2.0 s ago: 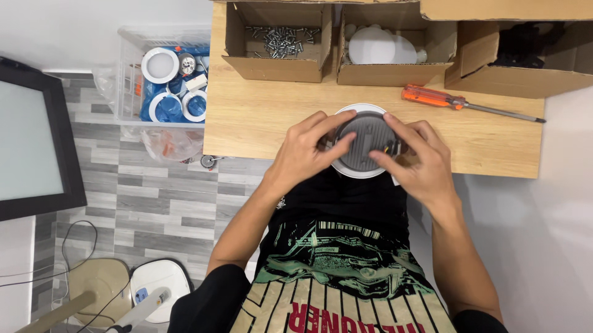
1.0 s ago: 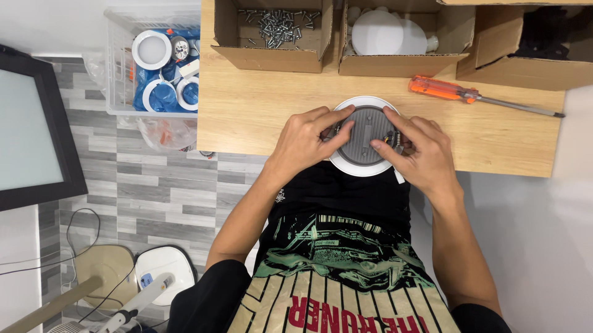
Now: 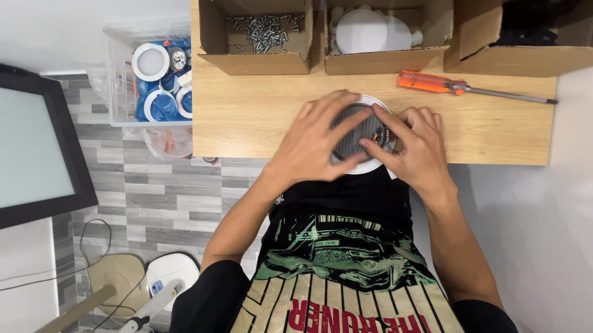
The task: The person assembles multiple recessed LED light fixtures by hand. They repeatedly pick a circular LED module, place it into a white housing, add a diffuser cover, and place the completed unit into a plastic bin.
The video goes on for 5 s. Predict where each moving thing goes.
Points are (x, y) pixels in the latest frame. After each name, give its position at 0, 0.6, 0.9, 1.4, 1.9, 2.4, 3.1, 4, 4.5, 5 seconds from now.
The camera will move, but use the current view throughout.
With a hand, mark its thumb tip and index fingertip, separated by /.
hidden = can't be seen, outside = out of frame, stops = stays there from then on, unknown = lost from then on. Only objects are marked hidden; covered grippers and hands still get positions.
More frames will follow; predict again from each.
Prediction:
white downlight with dark ribbed back: (359, 134) (368, 134) (376, 167) (377, 181) (374, 192) (375, 190) (379, 177) (313, 155) (162, 101) (121, 93)
left hand: (366, 156)/(370, 117) (379, 171)/(393, 120) (385, 209)/(395, 150) (389, 229)/(394, 165) (386, 239)/(390, 174) (390, 239)/(385, 177) (386, 227)/(376, 162) (256, 151)/(283, 151) (128, 121)/(151, 107) (124, 101)/(135, 97)
right hand: (367, 145)/(377, 114) (379, 157)/(397, 118) (384, 227)/(407, 125) (386, 249)/(392, 127) (396, 240)/(383, 129) (415, 230)/(383, 133) (438, 185)/(383, 121) (361, 164)/(341, 158) (340, 144)/(336, 134) (328, 132)/(326, 119)

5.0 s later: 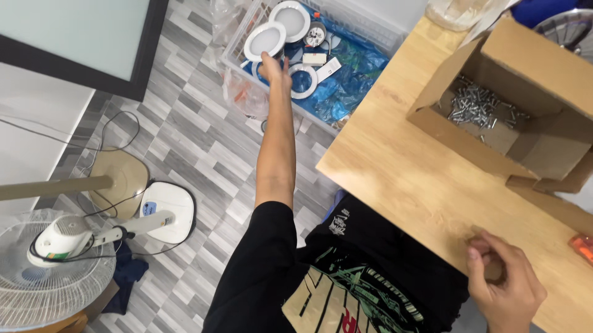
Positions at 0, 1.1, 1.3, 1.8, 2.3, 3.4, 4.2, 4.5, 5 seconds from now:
white downlight with dark ribbed back: (265, 42) (274, 59) stops
silver LED module with orange clips: hidden outside outside outside outside (407, 167) stops
white ring housing: hidden hidden outside outside outside outside (515, 252) (510, 258) (505, 262)
left hand: (261, 50)/(269, 50) outside outside outside outside (388, 191)/(391, 192) (483, 289)/(504, 290) (477, 289)/(495, 291) (464, 284)/(474, 292)
right hand: (475, 236)/(483, 225) (463, 251)/(470, 242) (469, 253)/(472, 242) (475, 257)/(476, 248) (509, 259)/(511, 244) outside (590, 282)/outside outside (548, 173)/(584, 161)

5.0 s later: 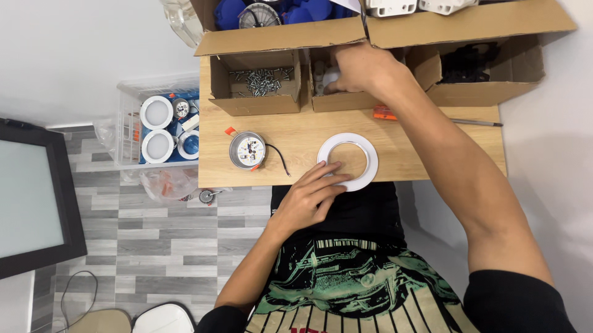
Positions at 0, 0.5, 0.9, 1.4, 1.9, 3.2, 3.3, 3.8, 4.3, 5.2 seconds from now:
silver LED module with orange clips: (247, 150) (247, 150) (247, 150) (247, 150) (247, 150) (247, 150) (247, 150) (247, 150) (247, 150) (313, 182)
white diffuser disc: hidden hidden (351, 75) (366, 121) (350, 151) (349, 160) stops
left hand: (338, 195)/(346, 195) (340, 194)/(346, 194) (341, 195)/(345, 194) (335, 179)/(329, 159) (359, 177)/(347, 137) (347, 180)/(346, 165) (345, 178)/(346, 167) (354, 177)/(351, 163) (353, 187)/(351, 168) (309, 200)/(295, 180)
right hand: (331, 94)/(347, 75) (348, 84)/(342, 71) (365, 68)/(350, 61) (385, 118)/(388, 105) (367, 149)/(366, 135) (389, 136)/(385, 129) (388, 136)/(385, 129) (386, 137)/(382, 130) (383, 142)/(380, 135) (349, 191)/(353, 151)

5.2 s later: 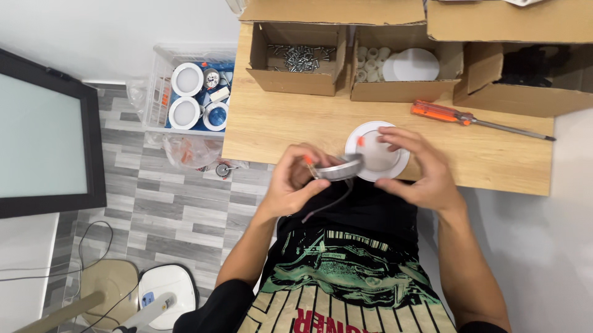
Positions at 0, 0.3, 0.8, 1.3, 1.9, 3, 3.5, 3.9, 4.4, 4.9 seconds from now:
silver LED module with orange clips: (337, 167) (371, 154) (379, 147) (379, 148) (378, 148) (384, 150) (385, 153) (381, 152) (389, 187) (384, 191)
white ring housing: (377, 151) (378, 150) (378, 154) (378, 153) (378, 152) (386, 153) (386, 154) (385, 153) (401, 189) (395, 194)
white diffuser disc: (378, 151) (378, 138) hidden hidden hidden hidden hidden hidden hidden hidden
left hand: (331, 184)/(320, 163) (358, 164)/(346, 144) (371, 151)/(370, 132) (369, 152)/(367, 139) (369, 153)/(365, 142) (386, 181)/(402, 128) (381, 178)/(398, 138) (389, 177)/(399, 143) (400, 215)/(408, 166) (388, 217)/(401, 171)
right hand: (373, 182)/(386, 141) (388, 165)/(400, 141) (392, 148)/(391, 133) (381, 169)/(389, 132) (381, 170)/(389, 135) (378, 171)/(391, 139) (375, 171)/(392, 141) (390, 173)/(413, 136) (376, 236)/(420, 149) (370, 241)/(414, 151)

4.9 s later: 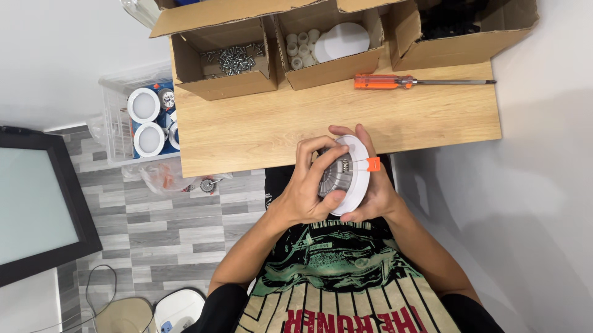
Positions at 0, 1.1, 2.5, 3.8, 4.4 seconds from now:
silver LED module with orange clips: (337, 174) (338, 163) (285, 174) hidden hidden
white ring housing: (349, 175) (352, 163) (292, 164) (126, 127) (140, 142)
white diffuser disc: hidden hidden hidden (126, 127) (140, 141)
left hand: (345, 199)/(349, 150) (345, 180)/(341, 140) (265, 185)/(266, 160) (119, 126)/(120, 124) (130, 121)/(127, 125)
right hand: (339, 226)/(360, 128) (362, 189)/(343, 122) (313, 174)/(307, 151) (291, 150)/(284, 136) (283, 161)/(277, 149)

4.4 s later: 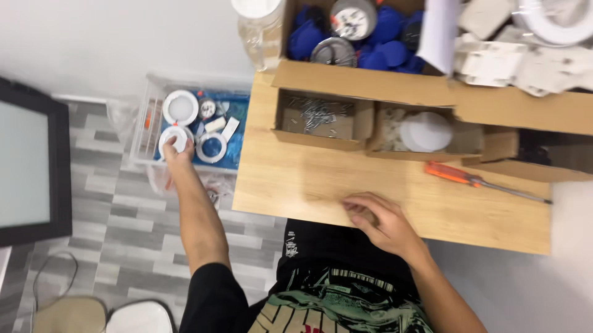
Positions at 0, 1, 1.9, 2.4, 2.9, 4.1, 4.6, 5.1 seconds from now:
silver LED module with orange clips: (353, 18) (361, 14) (348, 145) (308, 178) stops
white ring housing: (558, 14) (558, 14) hidden hidden hidden (387, 197) (396, 202) (394, 203)
white diffuser disc: (430, 131) (430, 131) (430, 131) (430, 131) (430, 131) (430, 131) (411, 126) (417, 122)
left hand: (178, 122)/(171, 123) (374, 48)/(357, 42) (339, 176)/(349, 179) (300, 200)/(308, 203) (302, 200)/(308, 198) (403, 235)/(385, 176) (406, 242)/(390, 179) (401, 242)/(391, 179)
right hand: (353, 218)/(346, 203) (363, 217)/(356, 207) (442, 177)/(446, 163) unknown

